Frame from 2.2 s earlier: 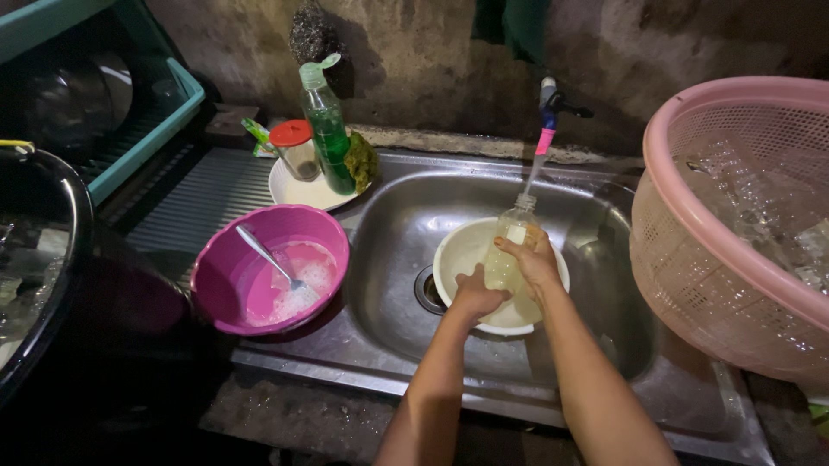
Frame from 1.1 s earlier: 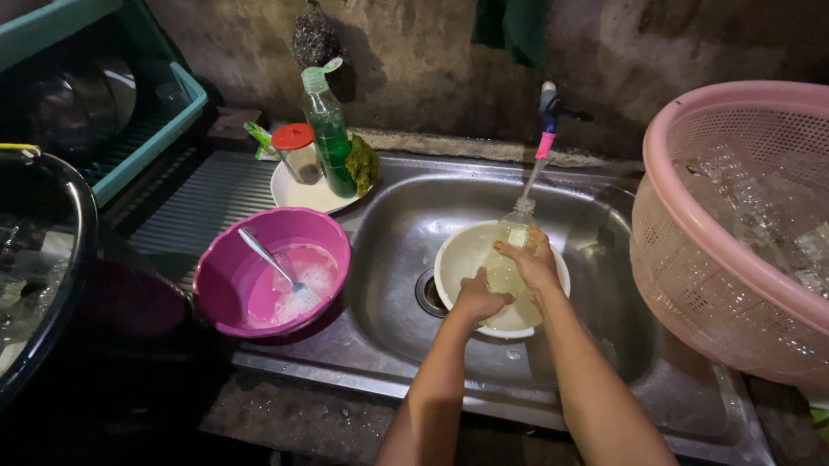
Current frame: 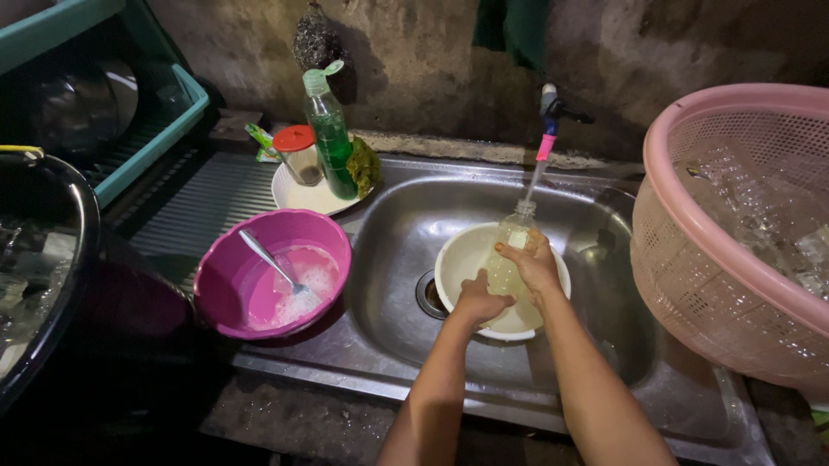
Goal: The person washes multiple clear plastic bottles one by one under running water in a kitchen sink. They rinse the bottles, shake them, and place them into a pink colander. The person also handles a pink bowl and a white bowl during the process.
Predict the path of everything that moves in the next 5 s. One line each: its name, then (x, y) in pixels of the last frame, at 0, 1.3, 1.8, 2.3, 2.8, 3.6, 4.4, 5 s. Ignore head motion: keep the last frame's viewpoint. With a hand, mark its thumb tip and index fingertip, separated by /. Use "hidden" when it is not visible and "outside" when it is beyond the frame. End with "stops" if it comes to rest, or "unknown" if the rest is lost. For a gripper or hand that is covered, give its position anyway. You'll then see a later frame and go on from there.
clear plastic bottle: (512, 249) (517, 254) (500, 244) (504, 251) (503, 254) (510, 263) (437, 281) (444, 277)
left hand: (515, 301)/(480, 269) (462, 253)/(451, 245) (440, 253)/(450, 257) (446, 251)/(455, 256) (447, 253)/(456, 256) (460, 246)/(469, 245) (431, 240)/(391, 259) (433, 239)/(390, 251)
right hand: (499, 249)/(522, 229) (528, 230)/(525, 240) (528, 228)/(519, 219) (526, 235)/(515, 229) (520, 236)/(513, 230) (520, 227)/(487, 234) (525, 250)/(513, 255) (517, 252)/(505, 252)

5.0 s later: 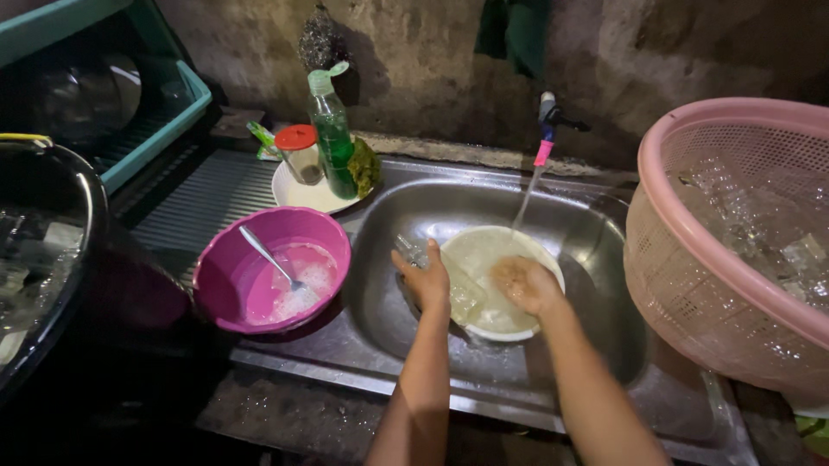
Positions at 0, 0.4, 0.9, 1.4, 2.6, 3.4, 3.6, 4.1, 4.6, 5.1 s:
clear plastic bottle: (443, 278) (446, 249) (485, 240) (511, 239) (767, 218) hidden hidden hidden hidden hidden
left hand: (433, 240)/(391, 251) (439, 235)/(411, 231) (413, 244)/(423, 239) (468, 257)/(465, 245) (700, 268)/(690, 221) (426, 234)/(416, 220) (211, 217)/(194, 201) (28, 339)/outside (45, 345)/outside (43, 333)/outside
right hand: (515, 256)/(502, 255) (462, 280)/(465, 243) (511, 228)/(488, 234) (542, 217)/(505, 227) (764, 159)/(781, 161) (434, 232)/(437, 191) (283, 244)/(280, 220) (31, 295)/(32, 267) (116, 245)/(154, 166) (171, 253)/(180, 254)

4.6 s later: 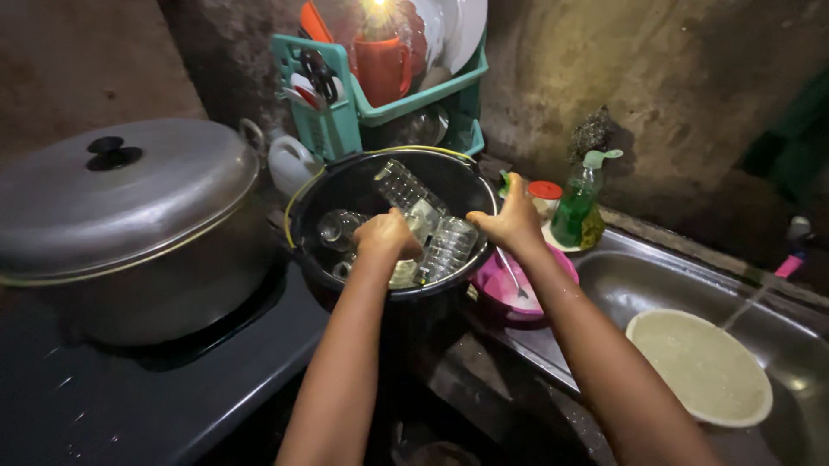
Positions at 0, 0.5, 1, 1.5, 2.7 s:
clear plastic bottle with white label: (414, 236) (433, 229) (589, 177) (628, 246) (618, 310)
left hand: (414, 255)/(389, 216) (435, 247)/(418, 204) (569, 216)/(545, 148) (595, 265)/(563, 231) (555, 293)/(518, 274)
right hand: (470, 214)/(505, 175) (490, 230)/(489, 233) (614, 176)/(576, 180) (612, 240)/(640, 235) (603, 313)/(640, 299)

